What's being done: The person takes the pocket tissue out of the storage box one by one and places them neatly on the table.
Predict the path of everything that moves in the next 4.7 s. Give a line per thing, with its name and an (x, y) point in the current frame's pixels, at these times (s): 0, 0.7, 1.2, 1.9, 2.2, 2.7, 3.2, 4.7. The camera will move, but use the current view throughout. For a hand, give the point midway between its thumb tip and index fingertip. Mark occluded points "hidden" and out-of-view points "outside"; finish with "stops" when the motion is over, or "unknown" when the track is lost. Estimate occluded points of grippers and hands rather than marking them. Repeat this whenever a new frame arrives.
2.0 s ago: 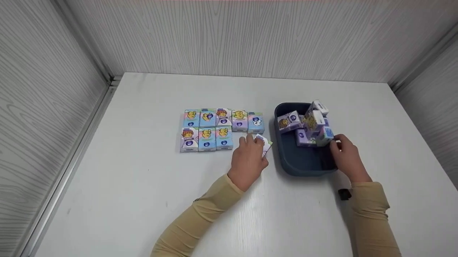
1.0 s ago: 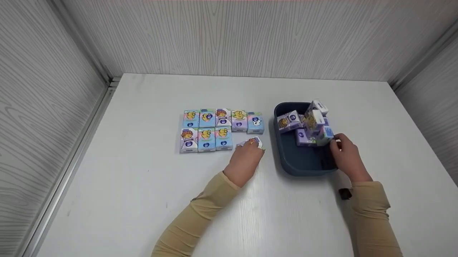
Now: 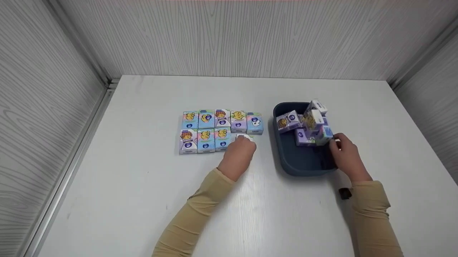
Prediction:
purple tissue pack with yellow cartoon: (313, 120) (313, 120) (313, 120) (313, 120) (313, 120) (313, 118) (303, 120) (304, 128)
left hand: (246, 149) (244, 145) (248, 142) (293, 131) (307, 128) (315, 127) (305, 122) (308, 130)

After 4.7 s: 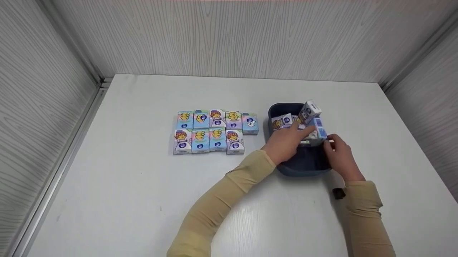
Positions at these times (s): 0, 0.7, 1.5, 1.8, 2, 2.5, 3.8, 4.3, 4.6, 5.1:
purple tissue pack with yellow cartoon: (299, 129) (281, 125) (265, 159) (262, 157) (261, 156) (254, 146) (252, 142) stops
left hand: (303, 131) (274, 123) (263, 156) (262, 156) (261, 157) (253, 148) (287, 134) (317, 139) (318, 138) (315, 140)

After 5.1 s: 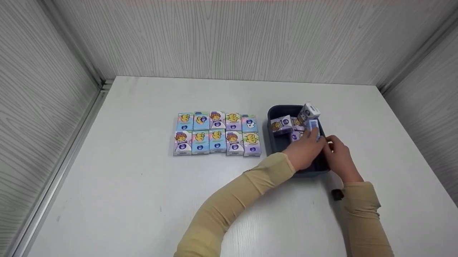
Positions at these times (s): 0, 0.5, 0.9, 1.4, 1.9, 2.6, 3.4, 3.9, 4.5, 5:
blue tissue pack with white cartoon: (313, 129) (305, 130) (311, 136) (303, 133) (280, 146) (227, 179) (202, 186) (185, 173) (182, 167) (183, 165)
left hand: (314, 142) (310, 143) (310, 133) (301, 122) (280, 131) (229, 163) (206, 186) (185, 176) (181, 173) (182, 172)

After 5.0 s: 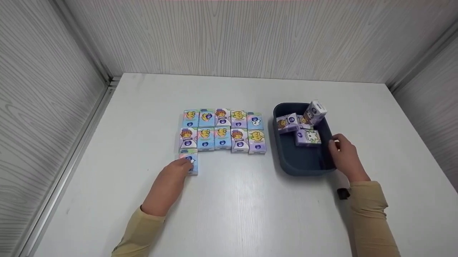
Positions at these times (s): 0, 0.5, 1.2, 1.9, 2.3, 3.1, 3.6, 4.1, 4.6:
purple tissue pack with yellow cartoon: (287, 123) (287, 123) (287, 123) (287, 123) (287, 123) (289, 122) (294, 126) (297, 131) (299, 133)
left hand: (187, 168) (186, 168) (206, 165) (260, 134) (283, 125) (288, 121) (292, 127) (295, 130) (300, 130)

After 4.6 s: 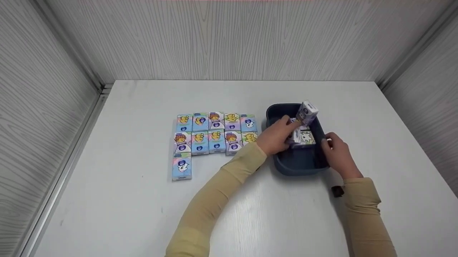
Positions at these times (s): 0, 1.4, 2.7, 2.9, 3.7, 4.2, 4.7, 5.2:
purple tissue pack with yellow cartoon: (292, 133) (259, 156) (225, 178) (216, 176) (201, 164) stops
left hand: (292, 130) (262, 154) (223, 180) (214, 179) (201, 170) (201, 167) (203, 167) (231, 159)

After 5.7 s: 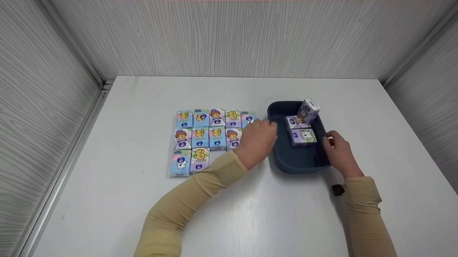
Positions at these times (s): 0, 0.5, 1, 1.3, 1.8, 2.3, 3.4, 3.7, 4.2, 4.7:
purple tissue pack with white cartoon: (308, 111) (308, 111) (309, 107) (308, 112) (306, 120) (304, 122) (301, 127) (283, 130) (253, 157) (235, 176)
left hand: (270, 130) (300, 115) (309, 111) (309, 113) (303, 117) (301, 118) (294, 126) (277, 127) (252, 156) (236, 179)

